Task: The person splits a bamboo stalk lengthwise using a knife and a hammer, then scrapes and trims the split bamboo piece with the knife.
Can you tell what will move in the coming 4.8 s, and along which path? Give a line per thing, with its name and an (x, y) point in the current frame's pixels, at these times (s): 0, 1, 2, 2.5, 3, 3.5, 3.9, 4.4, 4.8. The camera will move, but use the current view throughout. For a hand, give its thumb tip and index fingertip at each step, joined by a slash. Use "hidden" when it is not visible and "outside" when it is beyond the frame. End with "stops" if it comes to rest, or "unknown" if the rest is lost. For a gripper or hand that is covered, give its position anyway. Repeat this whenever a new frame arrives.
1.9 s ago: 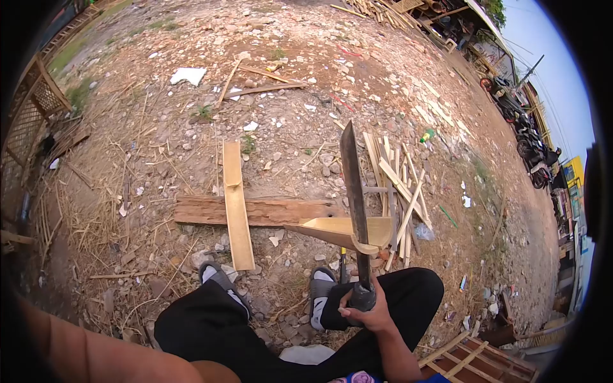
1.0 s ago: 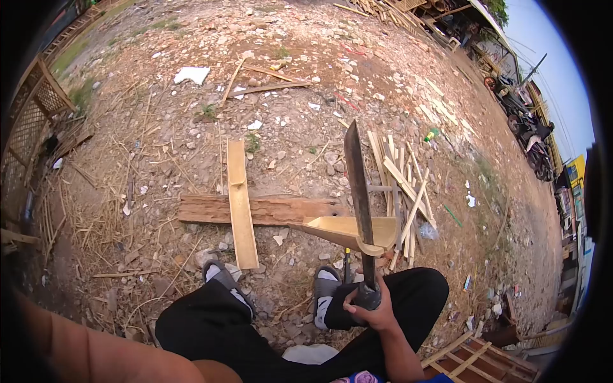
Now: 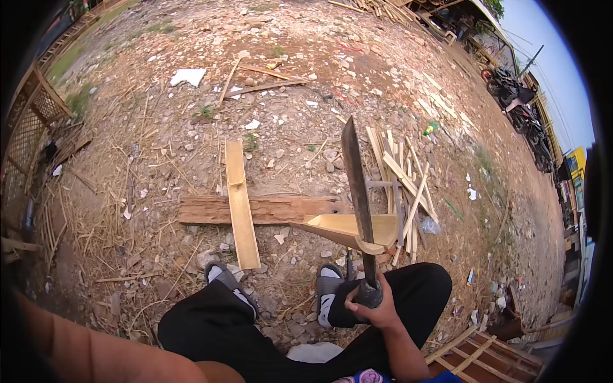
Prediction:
machete with dark handle: (362, 213) (349, 215) (345, 224) (345, 222) (349, 224) (347, 227) (349, 228) (353, 195) (352, 200)
curved half-section of bamboo, partly split: (345, 228) (345, 224) (349, 227) (350, 231) (349, 231) (350, 231) (352, 231) (373, 205) (358, 211)
right hand: (349, 307)/(360, 271) (340, 303)/(349, 279) (340, 308)/(349, 281) (344, 308)/(353, 284) (344, 305)/(353, 281) (345, 308)/(356, 280) (347, 307)/(354, 283) (353, 278)/(361, 272) (343, 267)/(348, 260)

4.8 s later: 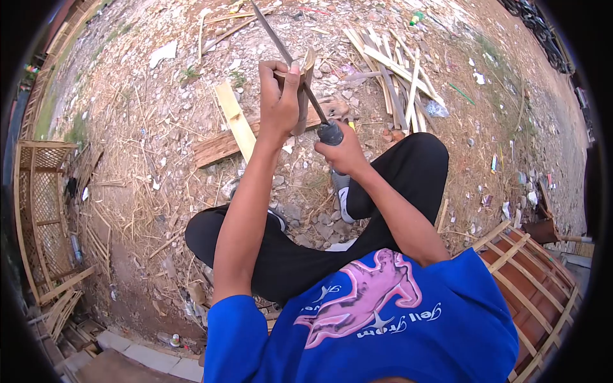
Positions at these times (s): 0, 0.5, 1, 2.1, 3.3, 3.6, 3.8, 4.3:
machete with dark handle: (305, 84) (294, 107) (294, 100) (273, 111) (311, 122) (288, 107) (277, 99) (294, 97)
curved half-section of bamboo, partly split: (303, 88) (300, 108) (304, 98) (283, 111) (296, 92) (284, 107) (282, 104) (333, 113)
left hand: (298, 67)/(288, 73) (309, 86)/(271, 85) (314, 74)/(276, 75) (275, 85)/(241, 97) (310, 92)/(298, 84) (282, 80)/(269, 75) (279, 82)/(267, 79) (339, 130)/(336, 118)
right hand: (316, 144)/(323, 138) (308, 158)/(315, 151) (301, 149)/(308, 139) (294, 156)/(302, 143) (318, 157)/(323, 153) (304, 146)/(310, 135) (300, 146)/(308, 137) (332, 175)/(335, 171)

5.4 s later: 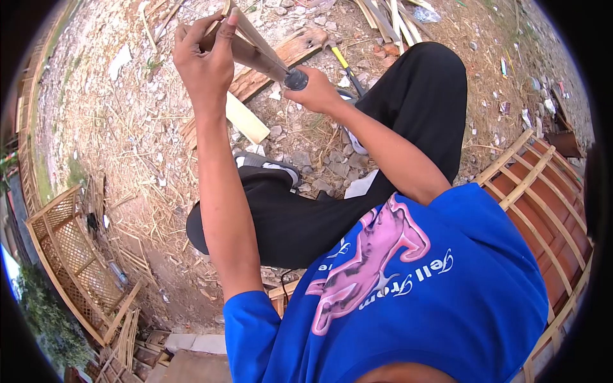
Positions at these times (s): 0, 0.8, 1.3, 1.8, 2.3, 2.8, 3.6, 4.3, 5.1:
machete with dark handle: (254, 48) (286, 48) (278, 60) (261, 53) (245, 68) (238, 77) (262, 100) (247, 52) (244, 32)
curved half-section of bamboo, partly split: (251, 48) (336, 49) (260, 39) (262, 50) (244, 51) (226, 63) (249, 89) (237, 36) (221, 42)
left hand: (242, 19)/(228, 16) (344, 71)/(343, 52) (278, 33)/(258, 28) (257, 30)/(231, 17) (264, 96)/(250, 92) (272, 112)/(262, 111) (267, 150)/(257, 140) (231, 103)/(221, 89) (222, 90)/(214, 78)
right hand: (286, 94)/(291, 82) (328, 114)/(327, 106) (306, 92)/(308, 74) (291, 102)/(295, 83) (244, 125)/(260, 102) (283, 126)/(284, 115) (218, 77)/(234, 67) outside (396, 103)/(398, 101)

